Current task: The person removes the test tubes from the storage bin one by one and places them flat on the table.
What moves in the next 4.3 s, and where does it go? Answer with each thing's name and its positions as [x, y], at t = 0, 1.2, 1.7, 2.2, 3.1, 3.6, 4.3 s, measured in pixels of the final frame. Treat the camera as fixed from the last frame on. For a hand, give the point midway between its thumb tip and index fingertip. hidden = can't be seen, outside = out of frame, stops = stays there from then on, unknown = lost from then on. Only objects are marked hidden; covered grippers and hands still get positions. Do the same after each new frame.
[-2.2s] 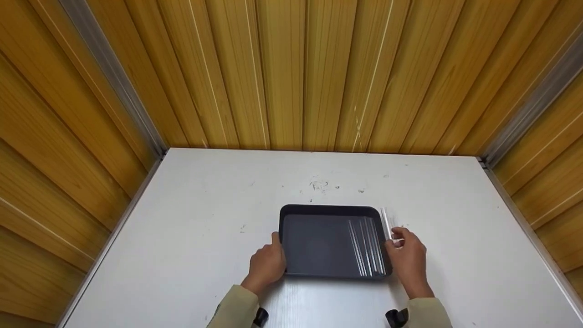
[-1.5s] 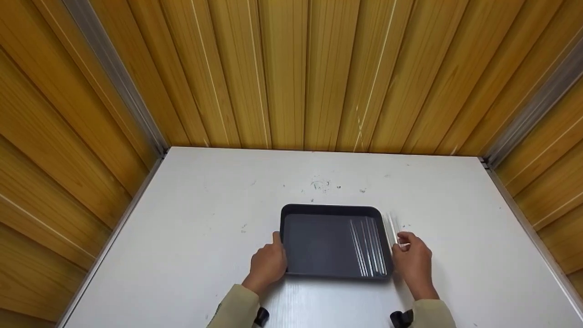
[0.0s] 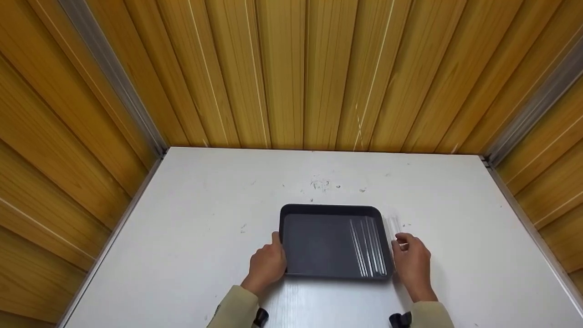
right hand: [400, 241] [385, 235] [377, 238] [369, 242] [361, 248] [355, 248] [354, 248]

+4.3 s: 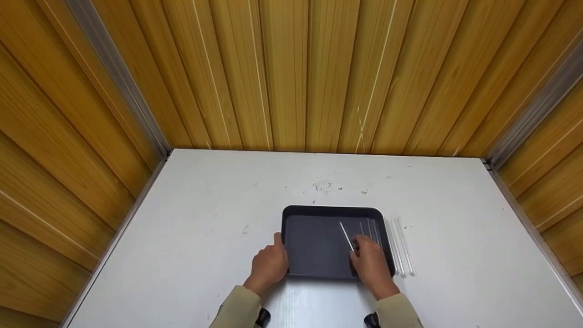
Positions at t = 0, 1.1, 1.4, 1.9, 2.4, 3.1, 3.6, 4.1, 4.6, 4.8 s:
clear glass test tube: [353, 249] [356, 244] [359, 242] [365, 239] [372, 237] [381, 236] [390, 237] [398, 239] [401, 242] [402, 243]
right hand: [355, 249] [360, 245] [363, 243] [369, 241] [375, 238] [384, 238] [395, 238] [403, 239] [406, 243] [407, 243]

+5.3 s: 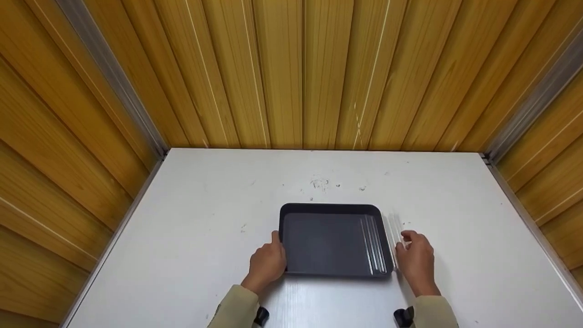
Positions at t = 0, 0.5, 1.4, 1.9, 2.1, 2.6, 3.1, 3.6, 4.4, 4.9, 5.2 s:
right hand: [406, 241] [404, 242] [395, 239] [385, 239] [381, 240] [373, 242] [371, 246] [367, 249] [365, 249] [369, 244] [373, 242]

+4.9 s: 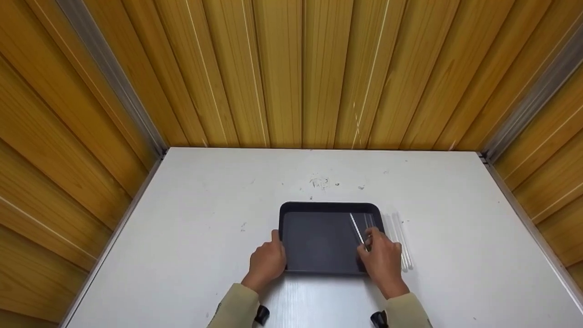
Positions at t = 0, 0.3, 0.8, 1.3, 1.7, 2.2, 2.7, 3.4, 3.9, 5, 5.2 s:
clear glass test tube: [363, 241] [366, 238] [375, 235] [383, 234] [387, 235] [395, 237] [402, 240] [407, 241] stops
right hand: [368, 242] [373, 240] [382, 241] [388, 240] [394, 242] [402, 242] [411, 243] [416, 241] [416, 240] [412, 237] [409, 237]

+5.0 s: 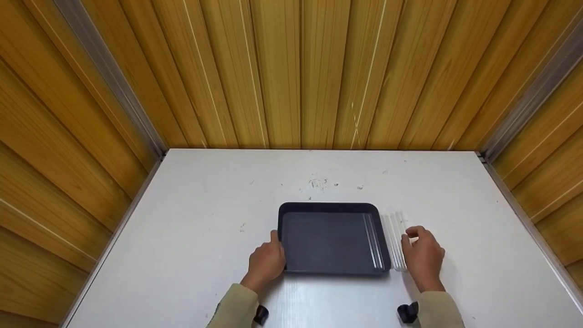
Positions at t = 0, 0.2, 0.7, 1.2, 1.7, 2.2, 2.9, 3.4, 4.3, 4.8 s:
clear glass test tube: [372, 241] [372, 241] [372, 241] [372, 241] [372, 241] [372, 241] [372, 241] [367, 240] [357, 241] [357, 241]
right hand: [411, 236] [408, 236] [400, 235] [389, 234] [380, 239] [373, 239] stops

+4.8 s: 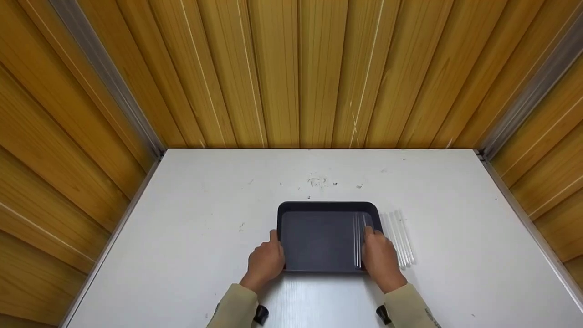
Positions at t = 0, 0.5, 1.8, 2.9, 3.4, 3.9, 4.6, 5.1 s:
clear glass test tube: [368, 240] [369, 236] [379, 232] [387, 233] [393, 234] [400, 236] [406, 237] [406, 238]
right hand: [371, 239] [371, 237] [383, 231] [392, 234] [398, 233] [404, 234] [415, 235] [419, 236]

